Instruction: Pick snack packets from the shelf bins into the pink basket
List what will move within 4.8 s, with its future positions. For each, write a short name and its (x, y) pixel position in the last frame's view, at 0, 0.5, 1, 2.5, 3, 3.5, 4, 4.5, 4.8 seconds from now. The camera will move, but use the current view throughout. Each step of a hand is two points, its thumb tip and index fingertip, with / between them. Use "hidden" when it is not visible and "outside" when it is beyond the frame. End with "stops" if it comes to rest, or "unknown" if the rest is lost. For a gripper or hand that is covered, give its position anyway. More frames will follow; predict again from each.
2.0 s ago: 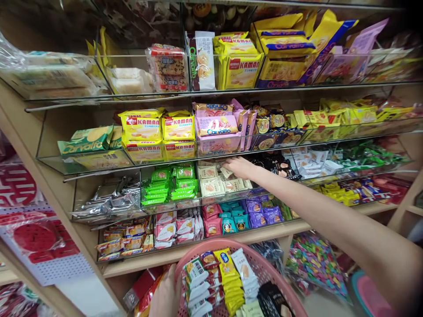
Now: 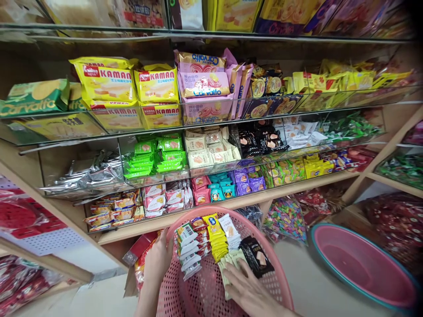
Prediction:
pink perforated basket: (223, 273) (220, 260) (220, 251) (217, 242) (220, 258) (222, 266) stops
cream snack packet: hidden hidden hidden hidden (229, 201) (241, 262) (237, 263) stops
right hand: (228, 290)/(229, 287) (225, 278)/(227, 281) (215, 274)/(213, 269) (199, 146)/(195, 143) (239, 204)/(237, 190) (244, 255)/(240, 240) (243, 260)/(237, 246) (245, 259)/(237, 249) (246, 258)/(237, 250)

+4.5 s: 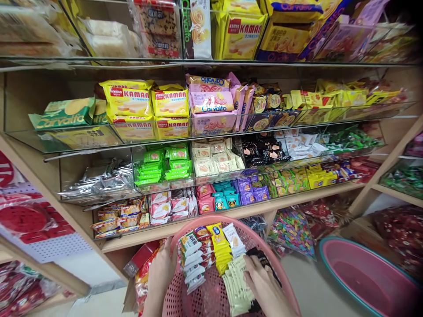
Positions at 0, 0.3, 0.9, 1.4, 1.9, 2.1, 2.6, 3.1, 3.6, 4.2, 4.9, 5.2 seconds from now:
pink perforated basket: (228, 278) (228, 280) (228, 283) (228, 282) (229, 282) (229, 282) (228, 274) (224, 259) (221, 251) (227, 263) (228, 282) (228, 281)
cream snack packet: hidden hidden hidden hidden hidden hidden hidden hidden hidden (215, 154) (255, 280) (251, 274)
right hand: (251, 271)/(242, 260) (252, 270)/(243, 261) (266, 309)/(244, 278) (261, 300)/(238, 267) (274, 282)/(250, 247) (271, 278)/(248, 244) (272, 286)/(247, 242) (217, 164)/(211, 157) (203, 153)/(200, 151) (214, 159)/(213, 158) (249, 283)/(255, 295) (248, 281)/(254, 290)

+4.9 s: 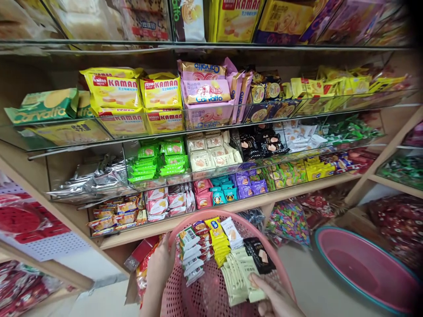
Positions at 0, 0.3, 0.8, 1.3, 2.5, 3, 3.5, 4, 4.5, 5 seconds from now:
pink perforated basket: (227, 275) (226, 274) (226, 275) (227, 276) (227, 275) (227, 269) (221, 249) (220, 246) (221, 248) (224, 268)
cream snack packet: (252, 278) (249, 272) (250, 270) (252, 270) (246, 263) (239, 262) stops
right hand: (246, 276)/(252, 287) (245, 274)/(252, 282) (257, 280)/(262, 280) (248, 292)/(251, 295) (248, 294)/(243, 298) unknown

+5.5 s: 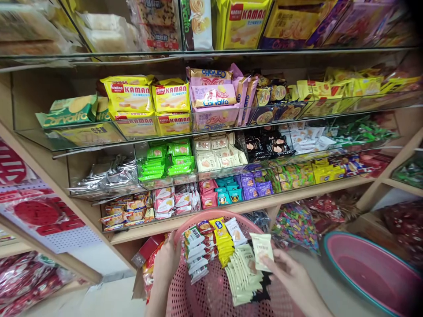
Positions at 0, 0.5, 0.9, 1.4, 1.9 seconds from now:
cream snack packet: (262, 251) (252, 263) (251, 263) (248, 259) (246, 258)
right hand: (264, 256)/(261, 256) (253, 263)/(255, 251) (254, 262)/(252, 253) (255, 258)/(249, 248) (252, 263)/(246, 251)

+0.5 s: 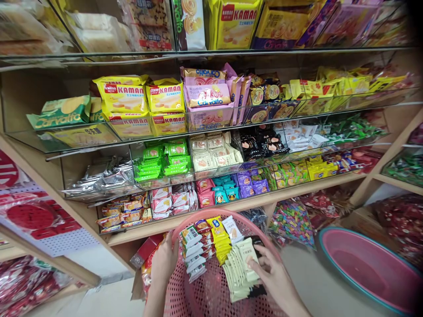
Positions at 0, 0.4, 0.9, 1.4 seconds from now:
right hand: (250, 259)/(252, 248) (251, 258)/(249, 250) (251, 254)/(246, 245) (248, 260)/(243, 248)

